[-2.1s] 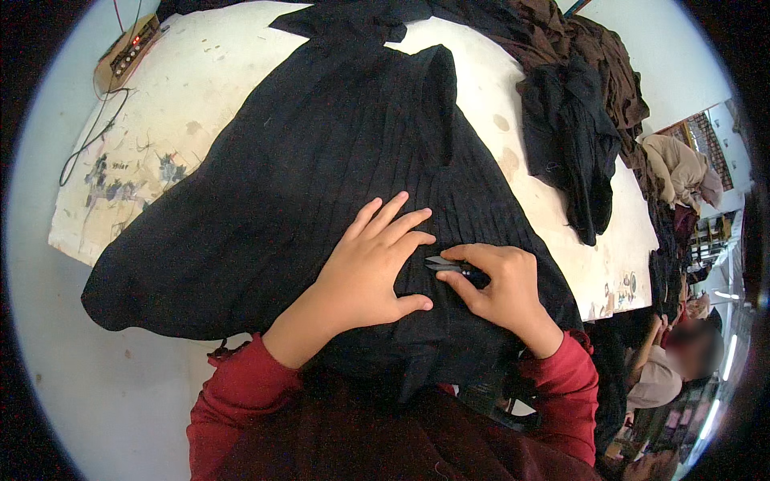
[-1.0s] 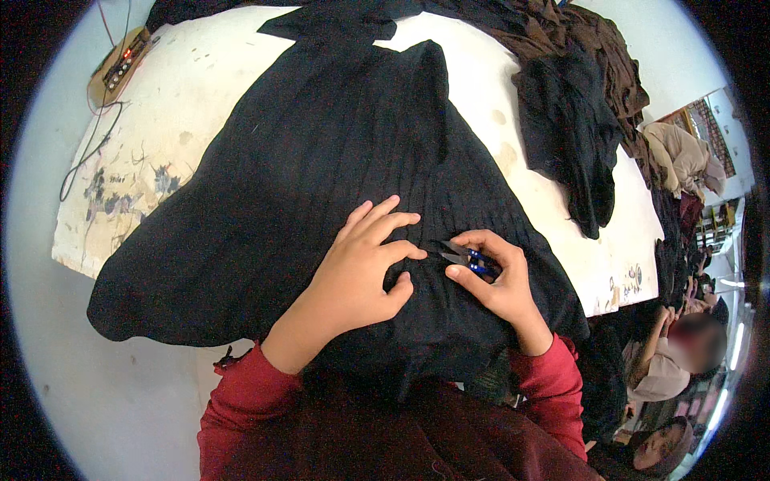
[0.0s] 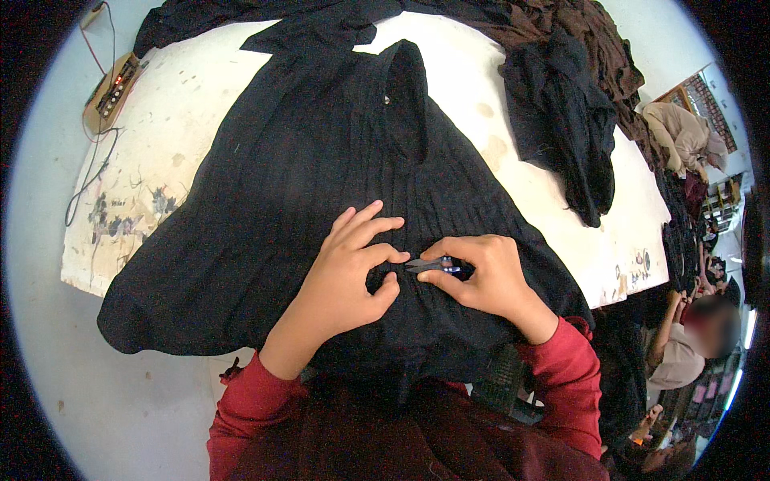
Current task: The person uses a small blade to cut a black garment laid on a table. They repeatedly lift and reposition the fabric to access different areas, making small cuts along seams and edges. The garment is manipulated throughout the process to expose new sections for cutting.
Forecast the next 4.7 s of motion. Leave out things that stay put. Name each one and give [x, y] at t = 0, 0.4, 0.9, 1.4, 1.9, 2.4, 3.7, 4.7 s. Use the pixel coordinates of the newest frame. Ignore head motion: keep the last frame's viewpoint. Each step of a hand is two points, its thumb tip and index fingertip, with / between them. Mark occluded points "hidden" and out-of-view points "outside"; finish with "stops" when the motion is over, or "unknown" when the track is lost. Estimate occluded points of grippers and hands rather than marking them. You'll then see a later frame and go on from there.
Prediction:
blue thread snips: [437, 265] [446, 251] [431, 263] [433, 267] [427, 267] [436, 256] [425, 270] [424, 270]
left hand: [388, 275]/[399, 263] [389, 276]/[402, 244] unknown
right hand: [422, 274]/[430, 260] [425, 262]/[435, 244] [418, 276]/[427, 255] [416, 278]/[425, 263] [415, 279]/[421, 262] [412, 268]/[427, 253] [414, 280]/[424, 263] [414, 277]/[425, 266]

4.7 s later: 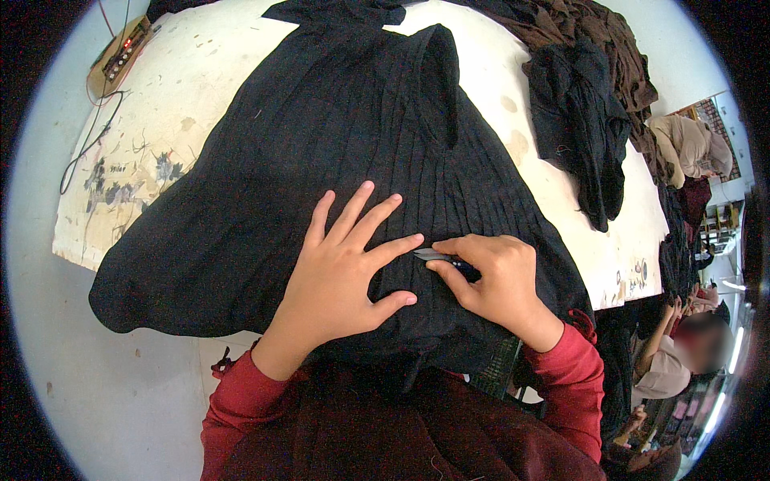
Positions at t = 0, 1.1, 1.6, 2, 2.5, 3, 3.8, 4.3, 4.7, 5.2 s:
black pleated garment: hidden [365, 179] [363, 170] [357, 171] [355, 171] [350, 172] [346, 188] [344, 183] [340, 186] [344, 173]
blue thread snips: [444, 257] [456, 249] [429, 251] [446, 244] [429, 251] [431, 248] [451, 233] [448, 234] [415, 245] [441, 252]
right hand: [433, 264]/[445, 254] [435, 259]/[445, 238] [414, 261]/[424, 244] [430, 250]/[439, 235] [411, 258]/[422, 246] [414, 255]/[425, 244] [425, 242]/[437, 219] [422, 246]/[433, 222] [394, 257]/[407, 240] [415, 263]/[430, 232]

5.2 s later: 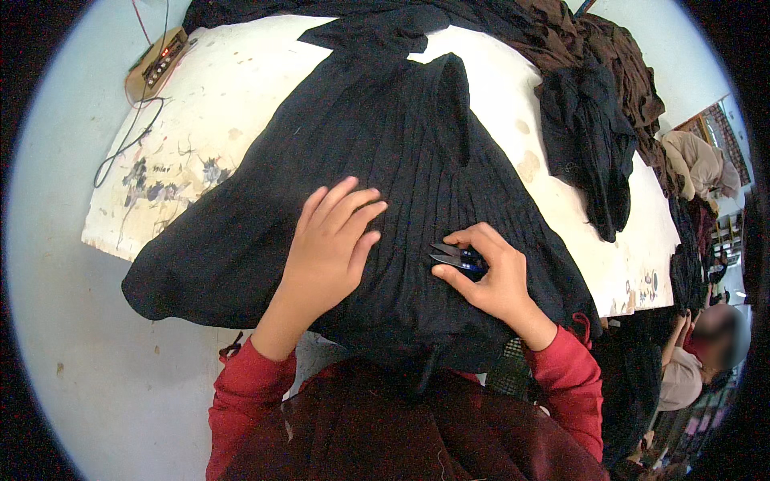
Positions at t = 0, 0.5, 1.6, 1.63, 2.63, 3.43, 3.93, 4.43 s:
black pleated garment: [375, 186] [400, 215] [396, 215] [396, 215] [399, 215] stops
blue thread snips: [461, 257] [483, 264] [473, 256] [474, 256] [467, 269] [478, 254] [479, 257] [445, 274]
left hand: [375, 237]/[381, 210] [407, 296]/[386, 238] [415, 271]/[412, 266] [414, 272]/[412, 266] [419, 264]/[420, 261] [391, 233]/[389, 229] [405, 295]/[406, 241] [405, 297]/[403, 238]
right hand: [438, 267]/[451, 240] [465, 277]/[471, 255] [453, 269]/[454, 250] [452, 271]/[453, 250] [450, 281]/[456, 262] [460, 263]/[467, 245] [456, 267]/[463, 245] [432, 286]/[436, 268]

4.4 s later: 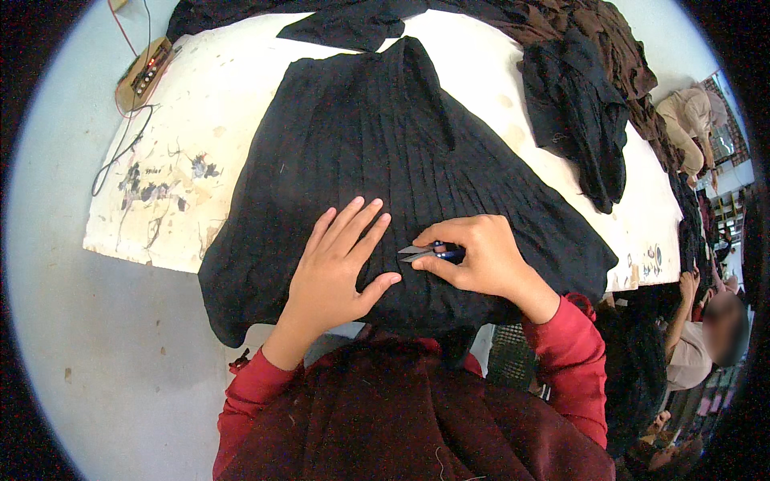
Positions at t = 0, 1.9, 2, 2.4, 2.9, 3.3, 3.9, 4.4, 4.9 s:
black pleated garment: [385, 196] hidden hidden hidden [383, 192] [396, 193] [427, 198] [418, 186] [396, 188]
blue thread snips: [432, 251] [442, 242] [437, 245] [434, 246] [410, 269] [419, 267] [462, 266] [465, 275] [463, 255]
right hand: [418, 264]/[423, 246] [426, 254]/[431, 240] [424, 258]/[428, 240] [423, 257]/[425, 238] [392, 268]/[414, 263] [400, 266]/[419, 259] [432, 263]/[429, 271] [431, 280]/[432, 259] [454, 269]/[461, 247]

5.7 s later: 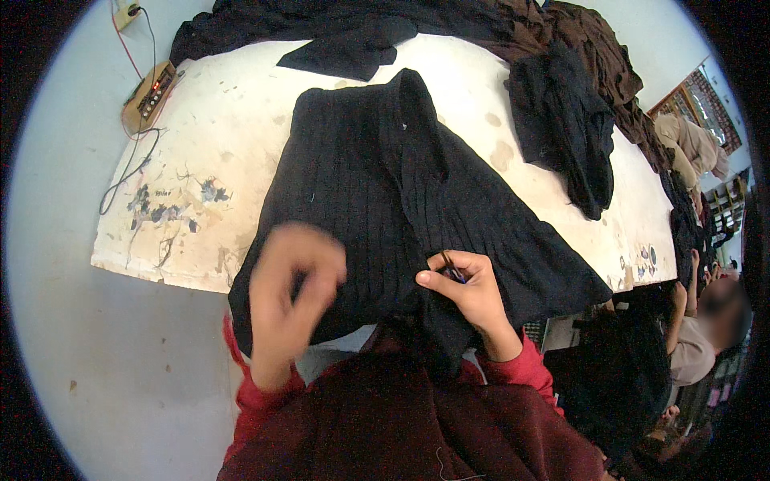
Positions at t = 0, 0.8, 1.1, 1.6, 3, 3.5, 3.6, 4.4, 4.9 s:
black pleated garment: [391, 216] [382, 239] [401, 241] [400, 229] [395, 218] [416, 179] [411, 175] [420, 177] [407, 200]
blue thread snips: [452, 269] [451, 260] [459, 267] [460, 271] [455, 214] [458, 148] [454, 154] [470, 177] [463, 164]
left hand: [347, 285]/[350, 276] [368, 388]/[352, 375] [387, 286]/[409, 275] [393, 281]/[403, 264] [391, 247]/[397, 241] [400, 150]/[410, 155] [398, 153]/[406, 160] [392, 167]/[398, 184] [382, 168]/[381, 173]
right hand: [416, 279]/[423, 273] [414, 262]/[420, 250] [420, 271]/[425, 248] [421, 273]/[420, 241] [434, 219]/[443, 197] [444, 150]/[451, 144] [444, 154]/[451, 148] [452, 175]/[457, 172] [444, 164]/[449, 160]

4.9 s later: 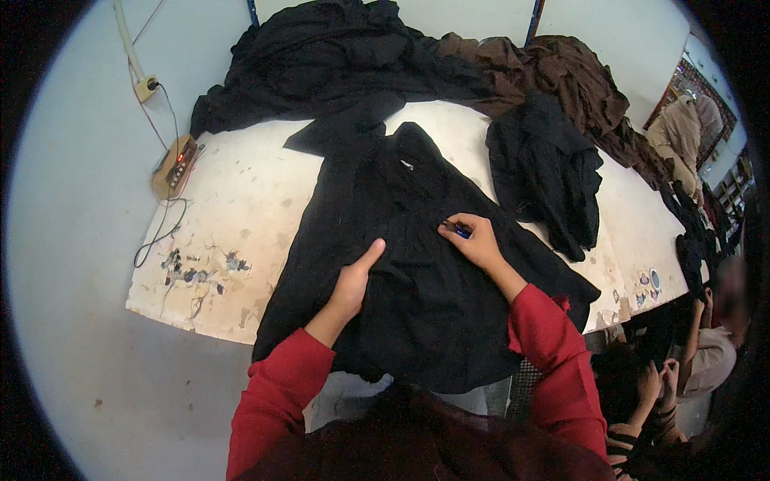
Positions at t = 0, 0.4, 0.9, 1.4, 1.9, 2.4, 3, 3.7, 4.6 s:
black pleated garment: [407, 265] [391, 273] [396, 284] [391, 286] [391, 287] [390, 288] stops
blue thread snips: [457, 228] [444, 297] [434, 312] [444, 297] [456, 305] [434, 309] [414, 308] [416, 315] [424, 329]
left hand: [380, 241]/[384, 242] [386, 292]/[388, 287] [393, 314]/[400, 304] [390, 321]/[396, 309] [391, 321]/[390, 305] [388, 322]/[390, 305] [382, 315]/[392, 303] [391, 326]/[391, 311] [392, 340]/[394, 325]
right hand: [440, 230]/[446, 226] [416, 302]/[416, 288] [404, 306]/[405, 305] [416, 294]/[414, 301] [429, 302]/[437, 283] [413, 310]/[421, 297] [401, 315]/[408, 297] [384, 311]/[390, 313] [409, 333]/[416, 317]

